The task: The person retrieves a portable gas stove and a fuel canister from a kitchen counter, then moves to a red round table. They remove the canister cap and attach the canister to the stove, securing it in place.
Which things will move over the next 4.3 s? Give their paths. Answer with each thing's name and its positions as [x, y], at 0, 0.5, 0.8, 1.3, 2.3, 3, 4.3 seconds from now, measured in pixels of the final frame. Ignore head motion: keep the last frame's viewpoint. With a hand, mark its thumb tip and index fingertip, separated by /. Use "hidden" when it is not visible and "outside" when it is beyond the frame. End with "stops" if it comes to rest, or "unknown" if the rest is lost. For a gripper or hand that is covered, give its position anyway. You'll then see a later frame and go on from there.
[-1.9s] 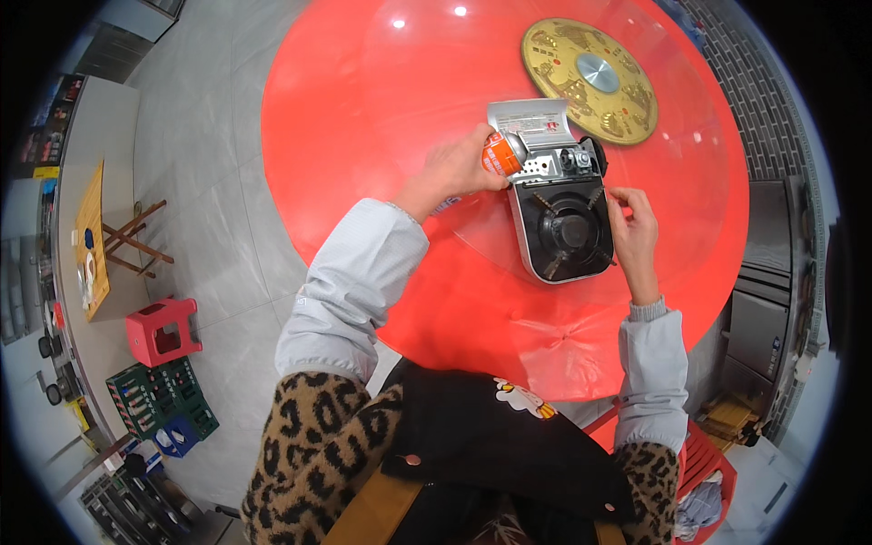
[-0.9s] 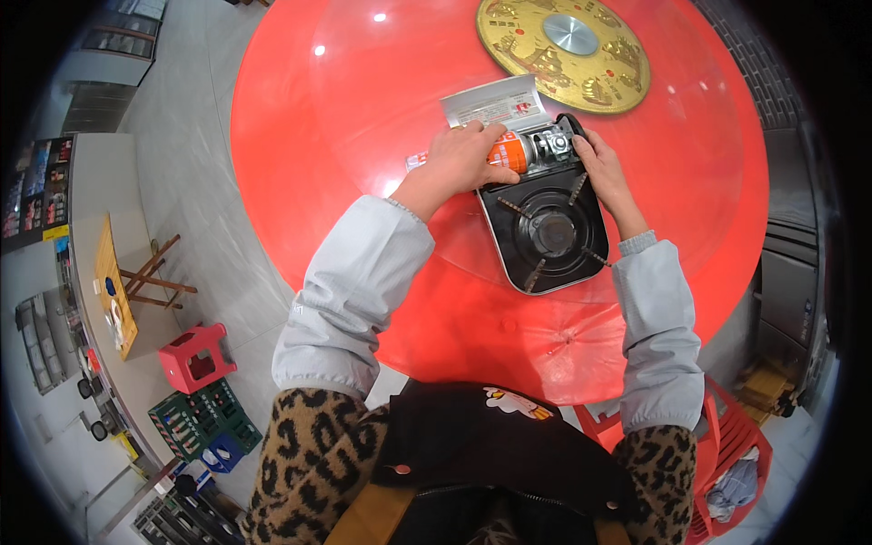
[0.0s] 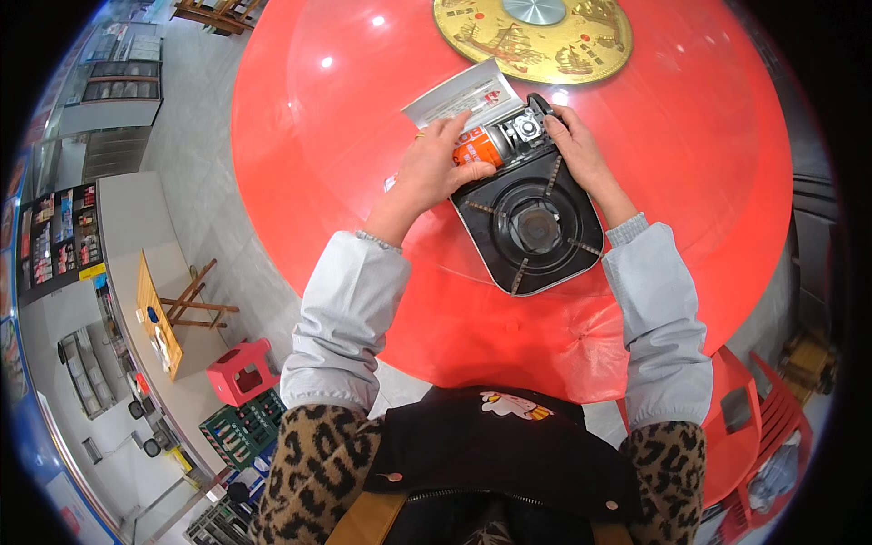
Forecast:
left hand: [487, 167]/[462, 116] [391, 163]/[392, 149] [395, 157]/[400, 149] [396, 153]/[401, 146] [379, 155]/[377, 143] [377, 163]/[393, 159] [389, 167]/[403, 167]
right hand: [545, 116]/[542, 110] [556, 111]/[549, 102] [558, 111]/[550, 105] [558, 112]/[554, 102] [579, 136]/[568, 133] [573, 116]/[560, 127] [566, 130]/[556, 147]

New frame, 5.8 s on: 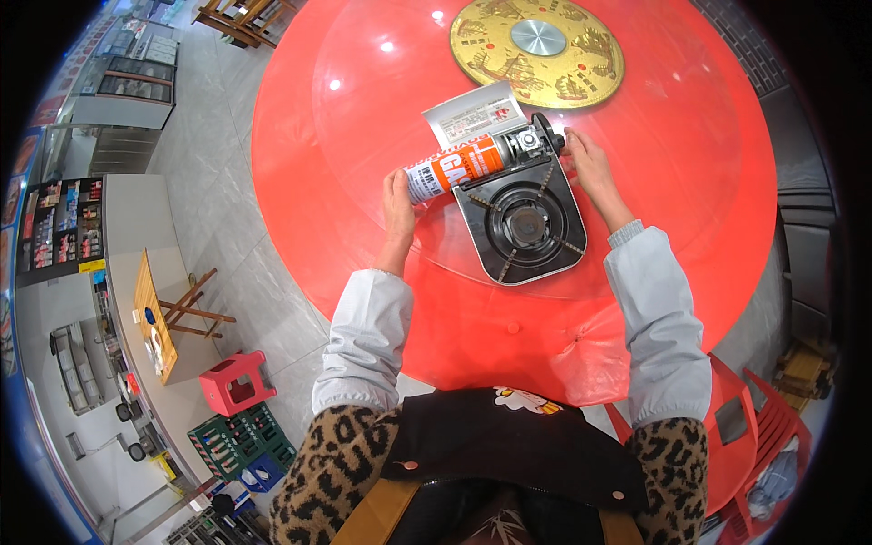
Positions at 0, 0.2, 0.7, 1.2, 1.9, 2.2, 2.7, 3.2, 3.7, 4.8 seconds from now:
right hand: [569, 135]/[563, 131] [563, 135]/[558, 128] [559, 134]/[551, 135] [560, 134]/[548, 137] [561, 140]/[547, 132] [562, 145]/[546, 130] [562, 154]/[549, 129] [565, 153]/[556, 131] [561, 143]/[557, 139] [561, 138]/[559, 145]

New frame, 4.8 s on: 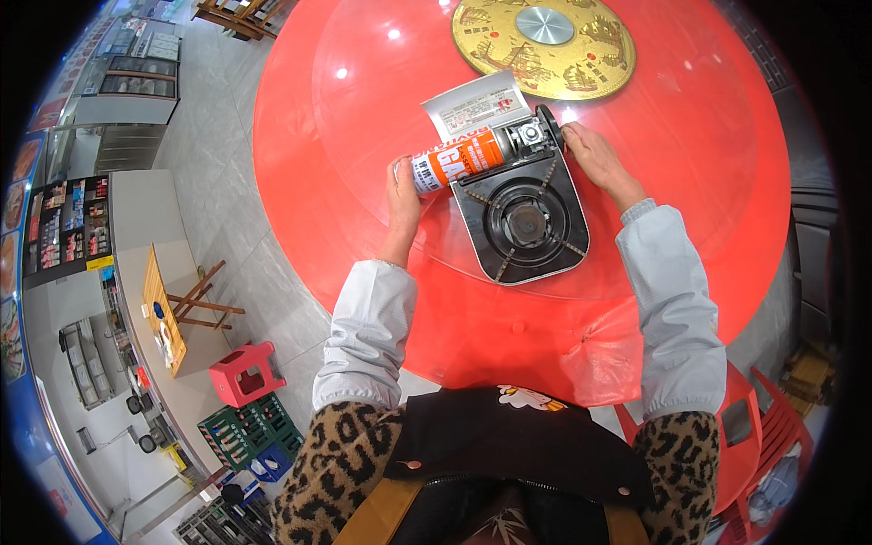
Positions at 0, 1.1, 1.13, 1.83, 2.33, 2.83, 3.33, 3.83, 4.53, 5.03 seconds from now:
left hand: [401, 159]/[411, 157] [401, 158]/[408, 153] [402, 157]/[410, 152] [410, 154]/[414, 151] [405, 148]/[391, 143] [447, 104]/[423, 83] [398, 126]/[378, 115] [393, 153]/[406, 156] [403, 152]/[410, 155] [401, 152]/[409, 157]
right hand: [565, 130]/[564, 137] [571, 169]/[563, 172] [570, 173]/[562, 176] [570, 170]/[565, 176] [571, 168]/[562, 165] [565, 170]/[562, 165] [566, 173]/[562, 166] [565, 173]/[561, 166] [563, 174]/[559, 170] [562, 174]/[554, 171]

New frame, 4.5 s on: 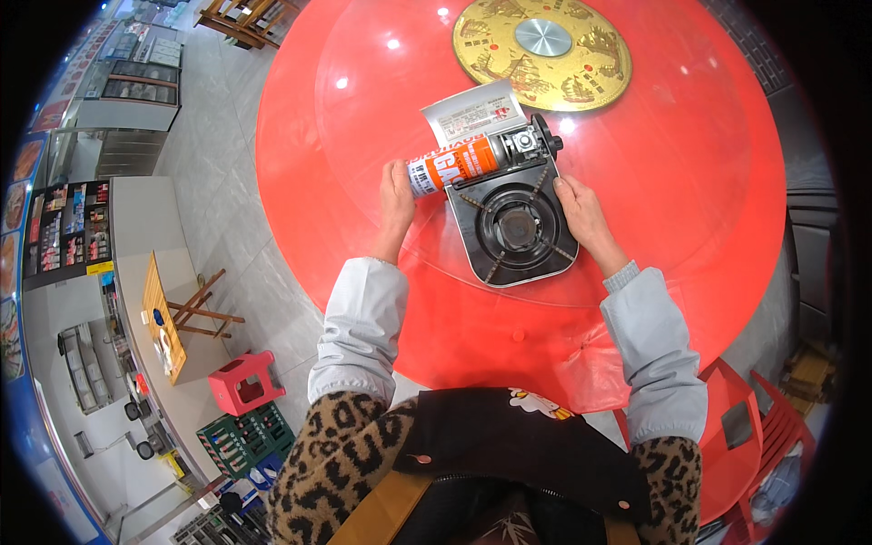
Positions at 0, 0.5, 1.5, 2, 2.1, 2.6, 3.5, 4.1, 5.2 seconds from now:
left hand: [400, 161]/[406, 164] [398, 161]/[406, 166] [376, 150]/[386, 150] [386, 156]/[396, 159] [387, 157]/[397, 159] [400, 160]/[404, 161] [400, 152]/[406, 160] [401, 152]/[405, 159] [378, 158]/[393, 163]
right hand: [557, 180]/[553, 176] [556, 180]/[549, 178] [557, 180]/[554, 175] [557, 180]/[553, 174] [556, 180]/[553, 175] [555, 180]/[551, 174] [555, 180]/[550, 173] [553, 137]/[548, 142] [594, 197]/[577, 198]

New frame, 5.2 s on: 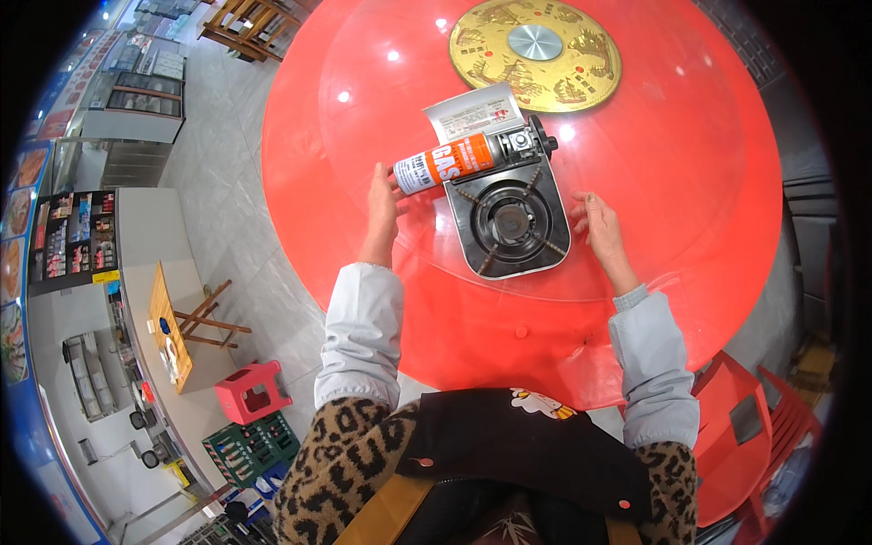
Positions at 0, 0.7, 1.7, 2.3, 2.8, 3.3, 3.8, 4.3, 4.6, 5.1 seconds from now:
left hand: [379, 163]/[394, 168] [398, 159]/[409, 167] [404, 159]/[410, 160] [394, 157]/[407, 162] [394, 158]/[404, 151] [397, 158]/[409, 156] [398, 160]/[412, 160] [404, 154]/[407, 148] [379, 146]/[374, 138] [465, 85]/[449, 80]
right hand: [589, 193]/[573, 195] [555, 197]/[556, 182] [556, 197]/[552, 183] [556, 197]/[552, 183] [553, 181]/[555, 168] [544, 184]/[545, 175] [544, 187]/[543, 177] [547, 183]/[544, 172] stops

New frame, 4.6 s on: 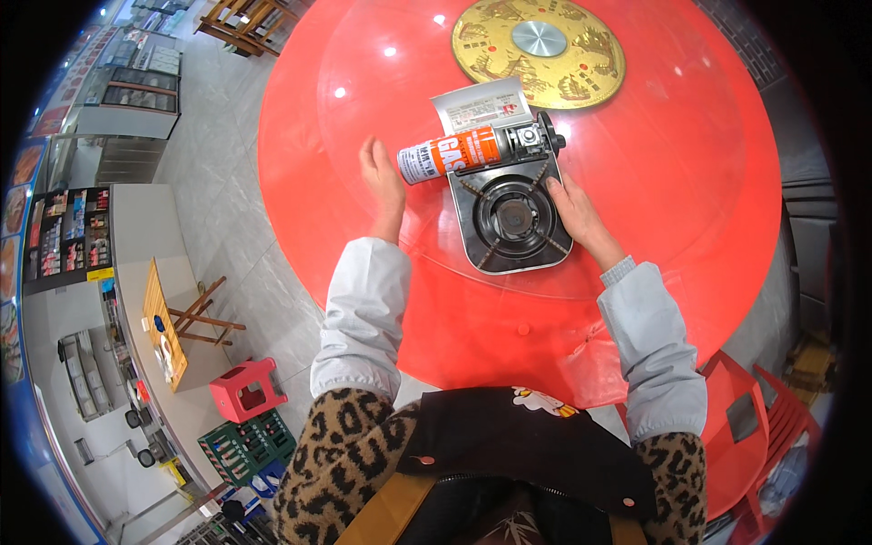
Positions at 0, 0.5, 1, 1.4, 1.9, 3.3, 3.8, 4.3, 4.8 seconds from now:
portable gas stove with hinged cover: [510, 198] [508, 194] [511, 192] [509, 192] [509, 192] [504, 197] [489, 204] stops
left hand: [380, 139]/[374, 132] [468, 79]/[451, 74] [489, 150]/[480, 135] [426, 161]/[416, 139] [400, 166]/[397, 161] [401, 169]/[395, 163] [412, 192]/[418, 187] [433, 200]/[432, 188] [438, 204]/[436, 189]
right hand: [552, 178]/[550, 166] [552, 178]/[550, 168] [553, 176]/[548, 168] [556, 173]/[553, 167] [565, 174]/[566, 168] [575, 142]/[567, 132] [567, 136]/[546, 139] [557, 155]/[547, 149] [551, 158]/[548, 151]

